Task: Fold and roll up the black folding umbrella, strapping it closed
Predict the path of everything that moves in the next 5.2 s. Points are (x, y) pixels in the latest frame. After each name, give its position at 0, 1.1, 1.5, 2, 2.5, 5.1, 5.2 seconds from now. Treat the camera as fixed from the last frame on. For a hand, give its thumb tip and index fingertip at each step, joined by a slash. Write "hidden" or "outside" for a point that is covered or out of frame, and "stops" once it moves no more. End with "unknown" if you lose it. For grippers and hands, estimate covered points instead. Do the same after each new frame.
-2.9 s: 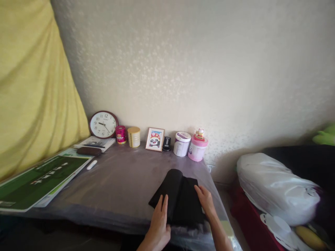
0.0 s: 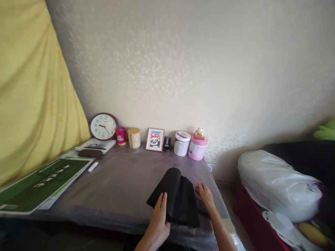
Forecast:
left hand: (164, 225)/(165, 193) (162, 227)/(165, 195) (163, 228)/(165, 199) (160, 226)/(161, 203) (164, 227)/(169, 196) (165, 223)/(161, 193) (164, 223)/(161, 193)
right hand: (199, 183)/(195, 185) (184, 173)/(183, 180) (173, 171)/(173, 171) (167, 174)/(167, 174) (164, 184)/(160, 185) (189, 199)/(184, 192) (193, 192)/(188, 189)

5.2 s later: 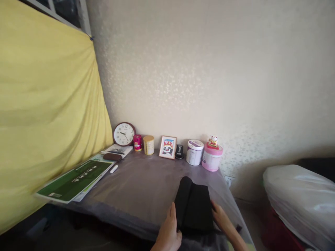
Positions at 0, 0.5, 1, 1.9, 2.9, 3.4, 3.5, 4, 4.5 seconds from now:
left hand: (175, 235)/(173, 202) (175, 235)/(174, 203) (176, 236)/(175, 203) (175, 243)/(176, 206) (178, 238)/(181, 207) (173, 238)/(179, 207) (173, 238)/(179, 206) (175, 232)/(179, 205) (175, 239)/(178, 205)
right hand: (207, 205)/(201, 202) (207, 196)/(205, 199) (201, 193)/(201, 191) (187, 182)/(187, 186) (176, 193)/(172, 194) (182, 183)/(178, 185) (184, 180)/(181, 180) (212, 201)/(209, 203) (205, 202)/(206, 202)

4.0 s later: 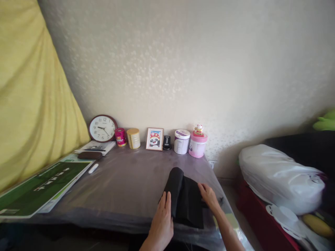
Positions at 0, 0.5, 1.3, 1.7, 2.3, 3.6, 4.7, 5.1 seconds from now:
left hand: (167, 219)/(169, 193) (166, 225)/(169, 193) (166, 225)/(168, 193) (165, 225)/(168, 193) (166, 228)/(169, 195) (168, 219)/(171, 195) (165, 222)/(168, 191) (166, 225)/(168, 193)
right hand: (199, 184)/(197, 185) (194, 186)/(194, 186) (193, 187)/(192, 185) (194, 190)/(195, 192) (176, 172)/(174, 172) (168, 182)/(164, 183) (191, 185)/(191, 188) (182, 176)/(182, 181)

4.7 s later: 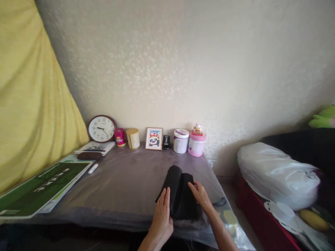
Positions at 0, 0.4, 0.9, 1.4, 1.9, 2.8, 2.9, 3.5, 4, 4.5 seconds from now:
left hand: (165, 220)/(168, 190) (166, 222)/(167, 191) (165, 223)/(168, 198) (164, 213)/(164, 200) (167, 213)/(170, 193) (162, 221)/(168, 192) (162, 220)/(168, 192) (161, 220)/(166, 191) (161, 221)/(166, 192) (162, 223)/(165, 194)
right hand: (190, 183)/(190, 186) (181, 174)/(182, 179) (170, 174)/(171, 170) (165, 177)/(163, 177) (164, 184)/(160, 188) (192, 172)/(189, 173) (195, 176)/(191, 179) (189, 179)/(190, 187) (180, 169)/(181, 177) (169, 170)/(170, 169)

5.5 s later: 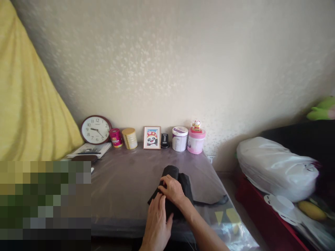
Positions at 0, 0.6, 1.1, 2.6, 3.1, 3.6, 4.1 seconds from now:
left hand: (167, 213)/(166, 196) (164, 219)/(164, 198) (166, 216)/(164, 194) (163, 226)/(163, 194) (163, 225)/(162, 201) (167, 217)/(167, 192) (164, 221)/(163, 195)
right hand: (161, 185)/(160, 182) (164, 177)/(161, 181) (185, 167)/(182, 167) (174, 169)/(175, 169) (166, 174)/(165, 173) (163, 179)/(161, 177) (162, 185)/(158, 186)

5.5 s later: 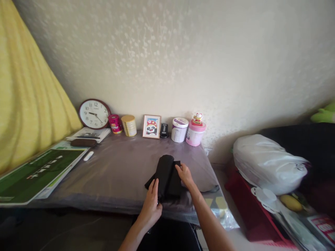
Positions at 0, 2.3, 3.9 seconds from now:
black folding umbrella: (166, 179) (164, 178) (174, 176)
left hand: (157, 204)/(157, 179) (171, 214)/(164, 200) (175, 212)/(172, 187)
right hand: (177, 165)/(177, 166) (166, 163)/(171, 159) (176, 164)/(171, 166)

